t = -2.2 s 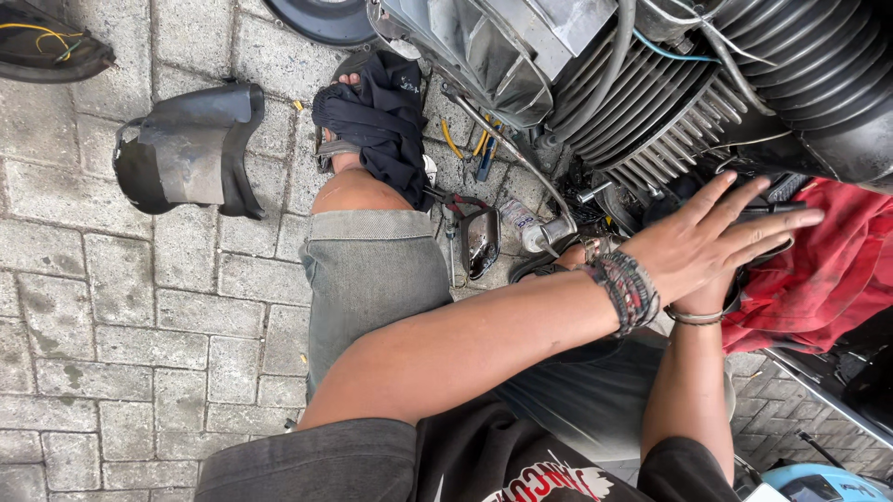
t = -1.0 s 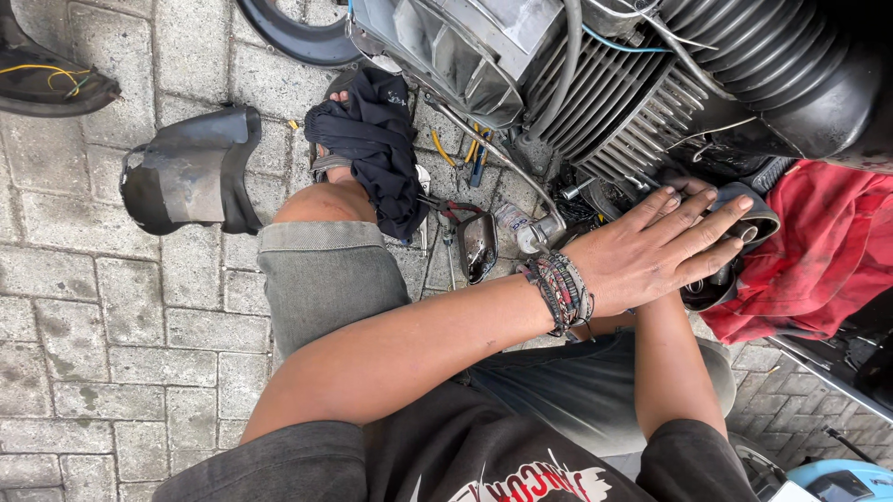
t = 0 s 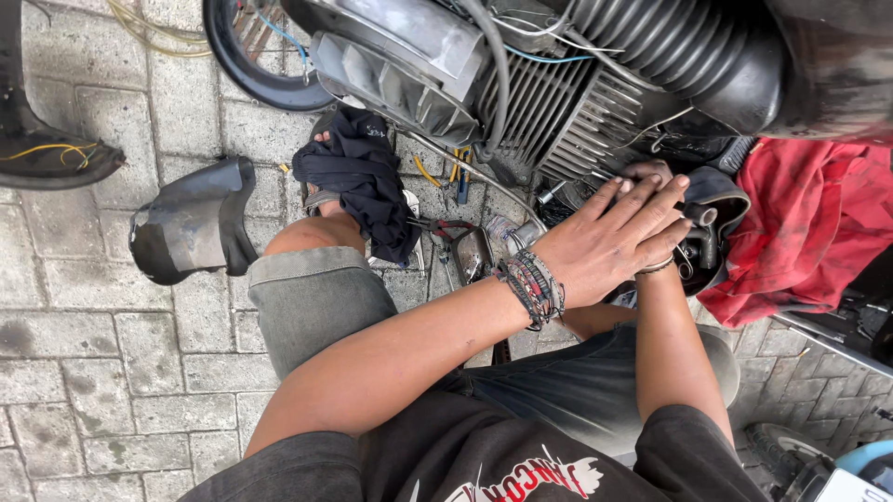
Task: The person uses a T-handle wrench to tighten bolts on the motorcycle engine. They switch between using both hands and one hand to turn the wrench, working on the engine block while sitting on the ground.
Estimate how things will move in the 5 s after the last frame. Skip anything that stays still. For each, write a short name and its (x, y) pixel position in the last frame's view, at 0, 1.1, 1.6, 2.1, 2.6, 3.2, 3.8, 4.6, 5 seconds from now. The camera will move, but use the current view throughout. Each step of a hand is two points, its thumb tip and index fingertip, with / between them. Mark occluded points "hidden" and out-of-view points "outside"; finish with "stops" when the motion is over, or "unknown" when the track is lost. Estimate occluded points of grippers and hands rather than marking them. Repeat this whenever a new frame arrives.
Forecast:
Y-shaped socket wrench with green hub: hidden (628, 186) (674, 161) (665, 150) (692, 153) (674, 144) (702, 143) (683, 158) (678, 149)
left hand: (635, 249)/(689, 222) (637, 271)/(656, 238) (647, 226)/(637, 198) (644, 146)/(638, 121) (667, 142)/(657, 115) (668, 139)/(656, 114) (663, 136)/(651, 113) (666, 125)/(656, 104) (669, 126)/(655, 105)
right hand: (615, 184)/(617, 165) (612, 161)/(611, 177) (664, 176)/(682, 151) (660, 158)/(665, 135) (691, 157)/(691, 139) (678, 154)/(672, 149) (709, 152)/(698, 154) (680, 165)/(678, 166) (688, 159)/(681, 154)

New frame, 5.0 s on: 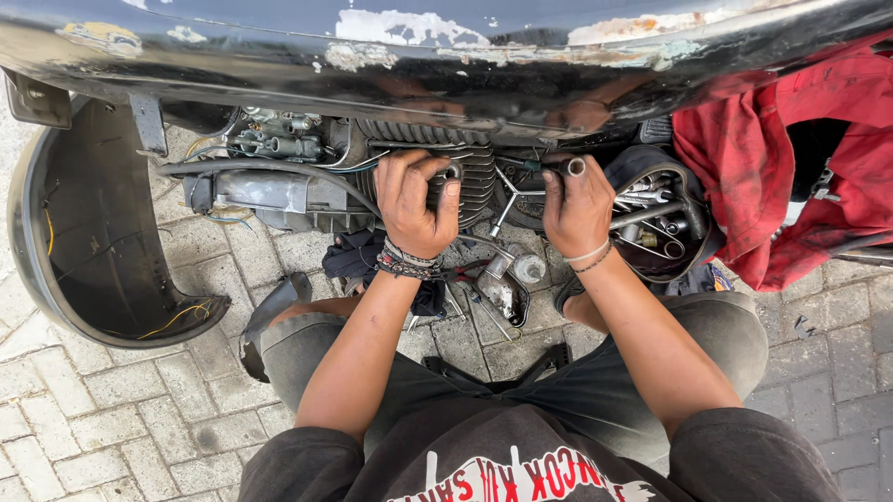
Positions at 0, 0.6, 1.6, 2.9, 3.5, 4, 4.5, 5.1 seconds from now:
Y-shaped socket wrench with green hub: (541, 166) (544, 167) (533, 177) (550, 166) (544, 171) (543, 171) (545, 166) (557, 153)
right hand: (552, 171)/(550, 167) (553, 174)/(554, 173) (533, 211)/(525, 193) (545, 169)/(555, 170) (541, 187)/(535, 176) (542, 187)/(535, 180) (547, 169)/(544, 159) (563, 157)/(565, 164)

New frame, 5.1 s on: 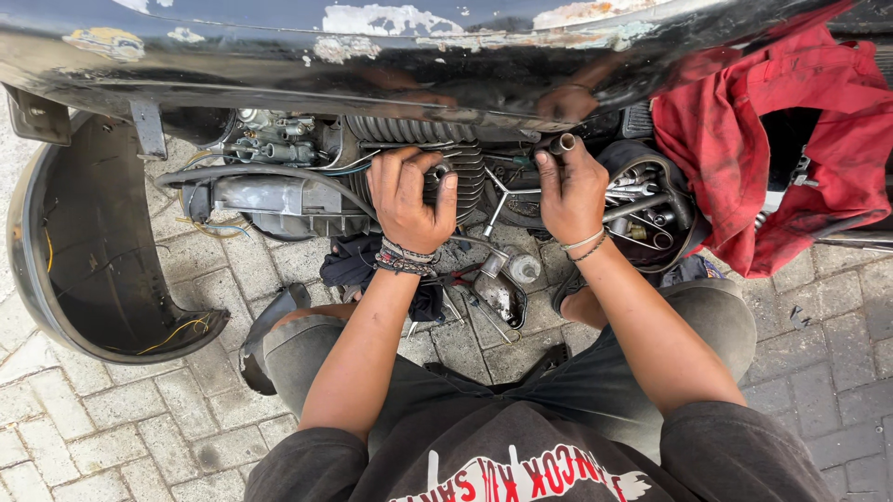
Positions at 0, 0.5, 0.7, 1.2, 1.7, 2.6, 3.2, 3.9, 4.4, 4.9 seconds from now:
Y-shaped socket wrench with green hub: (541, 148) (557, 183) (526, 208) (539, 243) (519, 224) (548, 178) (557, 180) (504, 172) (518, 164) (501, 172)
left hand: (453, 177)/(440, 162) (380, 194)/(409, 180) (383, 222)/(411, 203) (531, 226)/(535, 182) (521, 200)/(523, 191) (519, 214)/(516, 180) (523, 210)/(525, 179) (512, 233)/(509, 220) (525, 237)/(515, 217) (527, 237)/(514, 219)
right hand: (547, 152)/(550, 158) (583, 191)/(580, 181) (541, 219)/(541, 207) (529, 249)/(537, 224) (513, 235)/(523, 204) (557, 172)/(559, 176) (554, 178)/(558, 170) (514, 186)/(509, 184) (528, 156)/(535, 154) (508, 185)/(504, 177)

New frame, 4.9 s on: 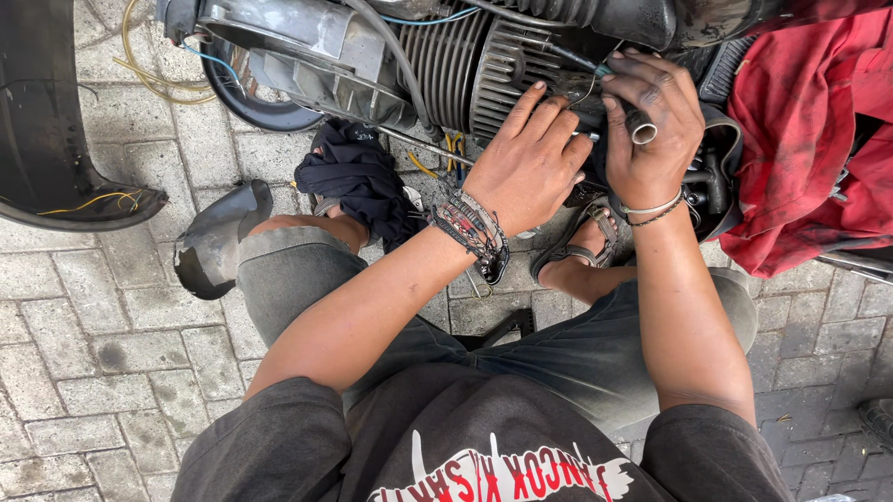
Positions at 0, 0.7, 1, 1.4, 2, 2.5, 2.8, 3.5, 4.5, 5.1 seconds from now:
right hand: (610, 91)/(602, 82) (626, 83)/(622, 79) (610, 95)/(602, 83) (622, 70)/(628, 81) (611, 91)/(601, 78) (624, 72)/(625, 62) (614, 83)/(610, 77) (613, 78)/(612, 69) (591, 96)/(587, 86) (617, 69)/(614, 54)

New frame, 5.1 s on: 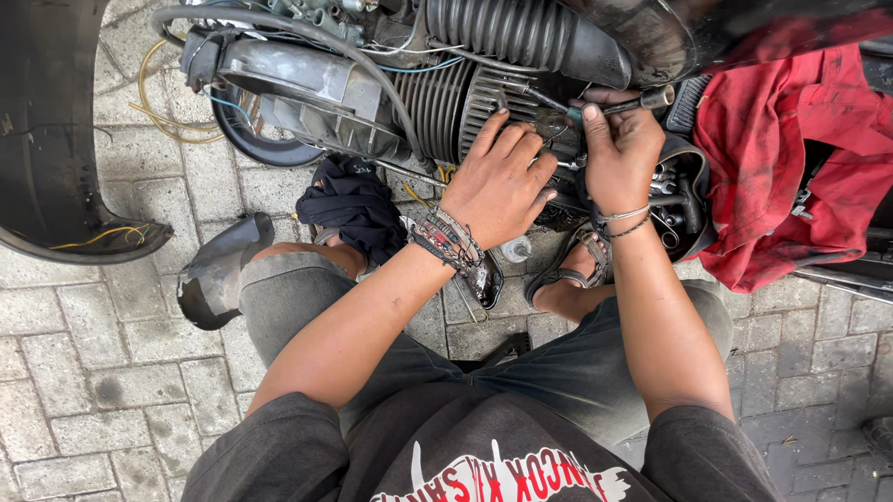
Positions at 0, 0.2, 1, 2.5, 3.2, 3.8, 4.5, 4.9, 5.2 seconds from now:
Y-shaped socket wrench with green hub: (576, 114) (579, 120) (578, 109) (575, 116) (578, 118) (622, 143) (609, 154) (608, 173) (654, 175)
silver Y-shaped socket wrench: (565, 165) (565, 165) (565, 165) (565, 165) (565, 165) (565, 165) (565, 165) (566, 162) (584, 176)
left hand: (557, 191)/(545, 164) (558, 191)/(546, 164) (554, 197)/(543, 168) (551, 201)/(541, 169) (550, 199)/(539, 169) (574, 222)/(568, 200) (514, 214)/(519, 187) (523, 195)/(529, 173) (522, 203)/(531, 185)
right hand: (588, 106)/(585, 93) (595, 125)/(589, 115) (584, 120)/(577, 110) (574, 128)/(567, 122) (588, 116)/(589, 95) (631, 152)/(623, 138) (618, 158)/(613, 144) (623, 166)/(620, 147) (668, 161)/(677, 132)

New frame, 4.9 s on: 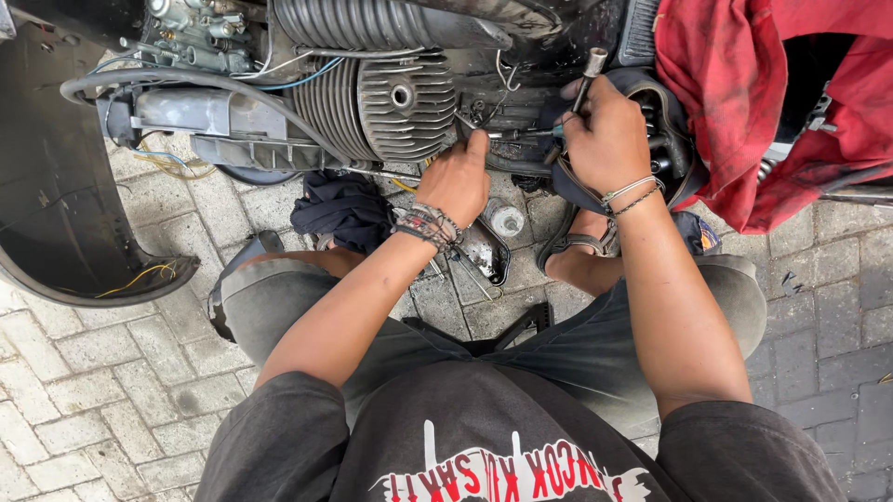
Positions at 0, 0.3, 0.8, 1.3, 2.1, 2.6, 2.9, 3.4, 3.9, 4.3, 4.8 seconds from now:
Y-shaped socket wrench with green hub: (561, 130) (608, 122) (611, 109) stops
silver Y-shaped socket wrench: (484, 135) (481, 154) (499, 157) (552, 139) (509, 139) (431, 197) (406, 184) hidden hidden hidden hidden
left hand: (480, 171)/(481, 147) (469, 183)/(471, 163) (483, 192)/(490, 174) (499, 167)/(499, 143) (398, 96)/(401, 90) (449, 198)/(441, 195) (423, 211)/(412, 207) (421, 212)/(412, 186) (438, 207)/(427, 208) (448, 191)/(437, 196) (455, 211)/(446, 207)
right hand: (574, 119)/(567, 98) (619, 103)/(623, 67) (628, 94)/(655, 101) (549, 121)/(544, 121) (538, 131)/(515, 132) (521, 135)/(508, 128) (523, 153)/(512, 139) (512, 161)/(507, 141) (516, 165)/(517, 148) (502, 172)/(503, 152) (507, 185)/(508, 162)

